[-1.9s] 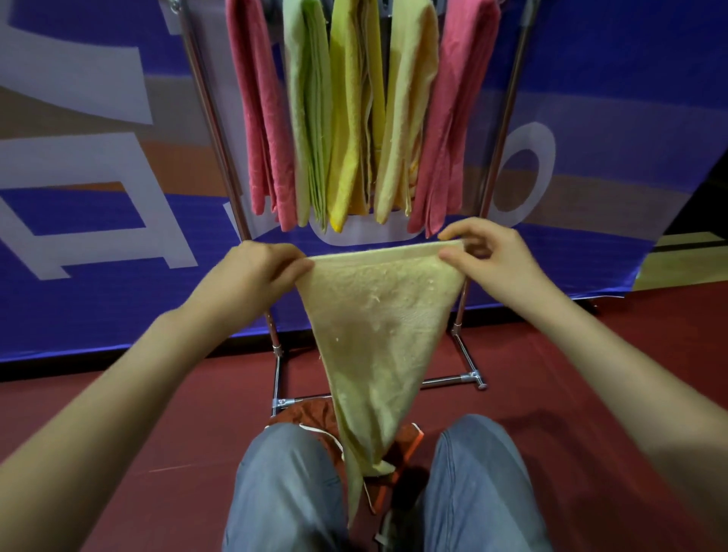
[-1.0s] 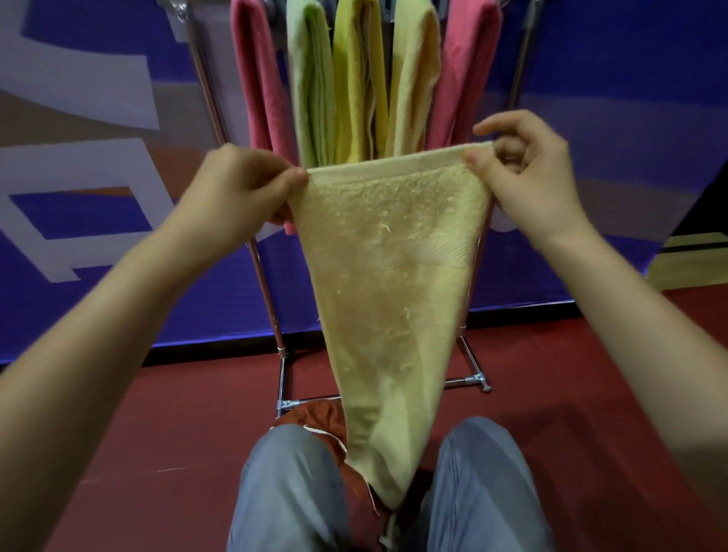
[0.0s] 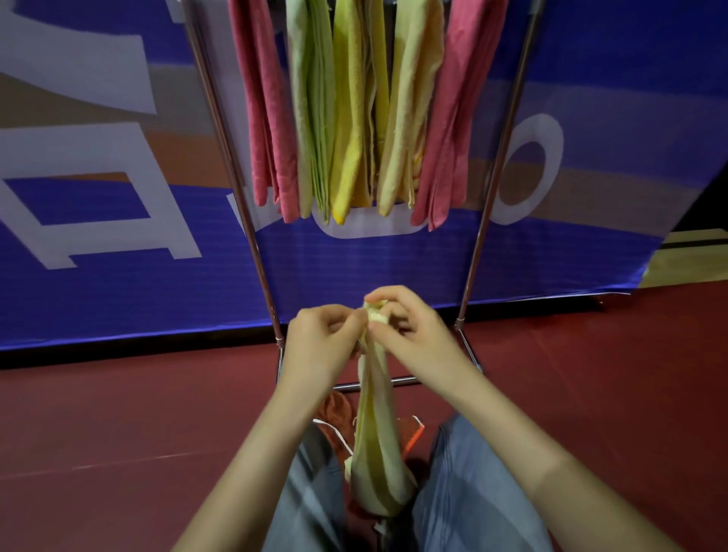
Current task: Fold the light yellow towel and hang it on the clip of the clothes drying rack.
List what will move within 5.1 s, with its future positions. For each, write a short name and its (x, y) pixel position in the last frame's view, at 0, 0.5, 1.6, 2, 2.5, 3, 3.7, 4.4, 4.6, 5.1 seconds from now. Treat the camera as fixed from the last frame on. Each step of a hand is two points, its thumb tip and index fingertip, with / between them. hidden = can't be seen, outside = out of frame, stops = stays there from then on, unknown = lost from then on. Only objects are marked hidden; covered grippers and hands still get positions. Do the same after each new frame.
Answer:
light yellow towel: (377, 415) (367, 422) (381, 423) (386, 419) (375, 412) (359, 361) (347, 370) (378, 330) (387, 276) (514, 195)
left hand: (361, 305)/(370, 330) (369, 340)/(375, 349) (380, 368)/(389, 359) (372, 340)/(373, 353) (403, 321)/(395, 327) (369, 233)/(364, 252) (268, 260)/(251, 266) (395, 192)/(389, 241) (382, 152)/(403, 208) (513, 142)/(523, 174)
right hand: (364, 327)/(361, 304) (388, 371)/(364, 330) (390, 353)/(401, 354) (400, 348)/(411, 346) (373, 338)/(408, 309) (374, 397)/(367, 383) (371, 370)/(366, 369) (430, 291)/(394, 308) (456, 171)/(396, 185) (546, 159)/(490, 161)

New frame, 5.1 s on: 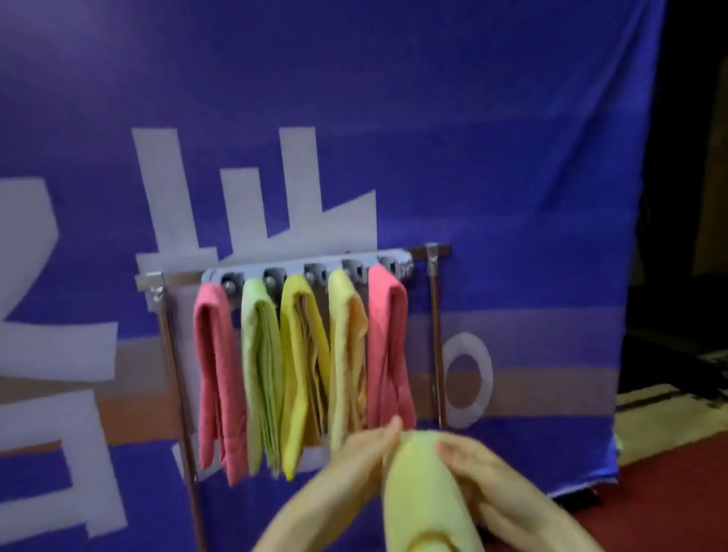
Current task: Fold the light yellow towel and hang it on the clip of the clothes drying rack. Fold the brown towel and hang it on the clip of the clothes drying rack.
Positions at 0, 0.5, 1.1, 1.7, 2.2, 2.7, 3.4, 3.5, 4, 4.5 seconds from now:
light yellow towel: (425, 495) (466, 328) (423, 289) (435, 306) (385, 397) stops
left hand: (421, 424)/(435, 455) (441, 300)/(462, 327) (400, 234)/(413, 247) (428, 278)/(419, 279) (379, 456)/(394, 466) outside outside outside outside outside
right hand: (432, 492)/(399, 464) (477, 337)/(457, 341) (415, 243)/(407, 252) (439, 293)/(434, 288) (393, 491)/(382, 482) outside outside outside outside outside

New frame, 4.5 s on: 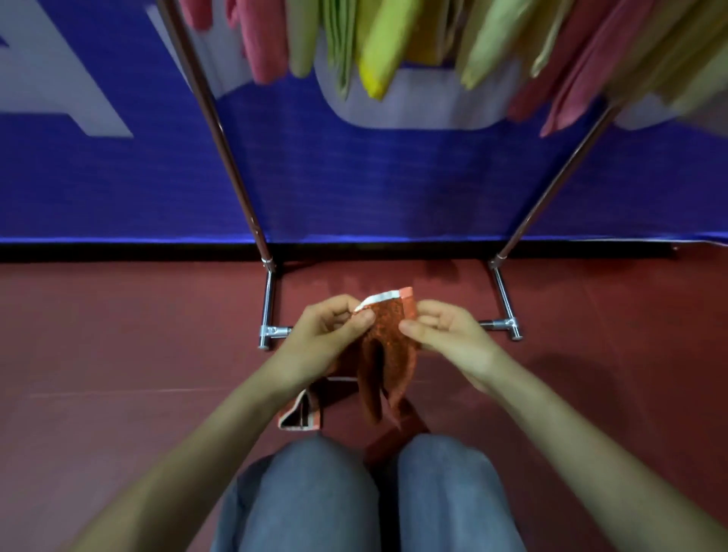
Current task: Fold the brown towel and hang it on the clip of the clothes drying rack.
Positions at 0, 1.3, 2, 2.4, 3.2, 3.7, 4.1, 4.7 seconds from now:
left hand: (369, 314)/(367, 329) (354, 260)/(362, 270) (524, 356)/(527, 306) (449, 319)/(493, 333) unknown
right hand: (394, 326)/(388, 313) (485, 275)/(492, 247) (488, 237)/(483, 261) (486, 255)/(480, 286) unknown

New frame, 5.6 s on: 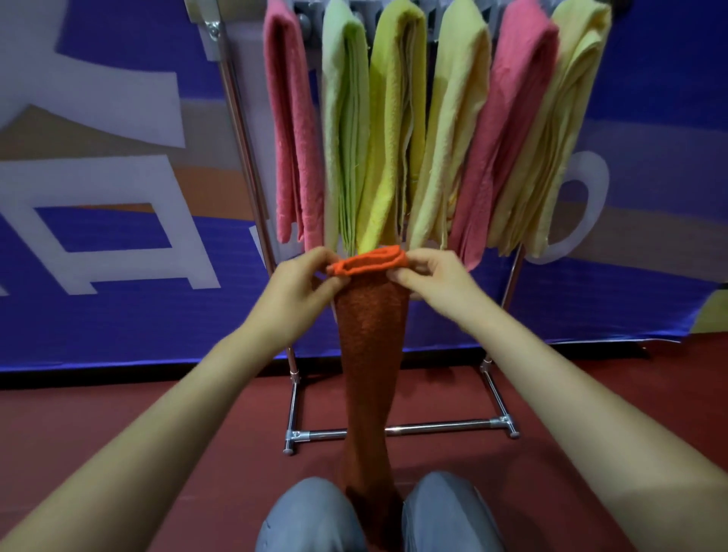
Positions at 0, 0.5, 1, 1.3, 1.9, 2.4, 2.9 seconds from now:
brown towel with orange trim: (370, 376) (364, 338) (370, 385) (364, 382) (288, 341) (339, 415) (371, 394)
left hand: (347, 272)/(347, 269) (345, 231)/(344, 214) (384, 261)/(368, 259) (371, 234)/(360, 251) (270, 165)/(251, 184) (217, 326)/(222, 323) (394, 272)/(386, 305)
right hand: (390, 270)/(380, 262) (379, 232)/(373, 213) (361, 273)/(356, 265) (368, 308)/(360, 298) (344, 416)/(338, 407) (331, 367)/(315, 365) (364, 331)/(353, 321)

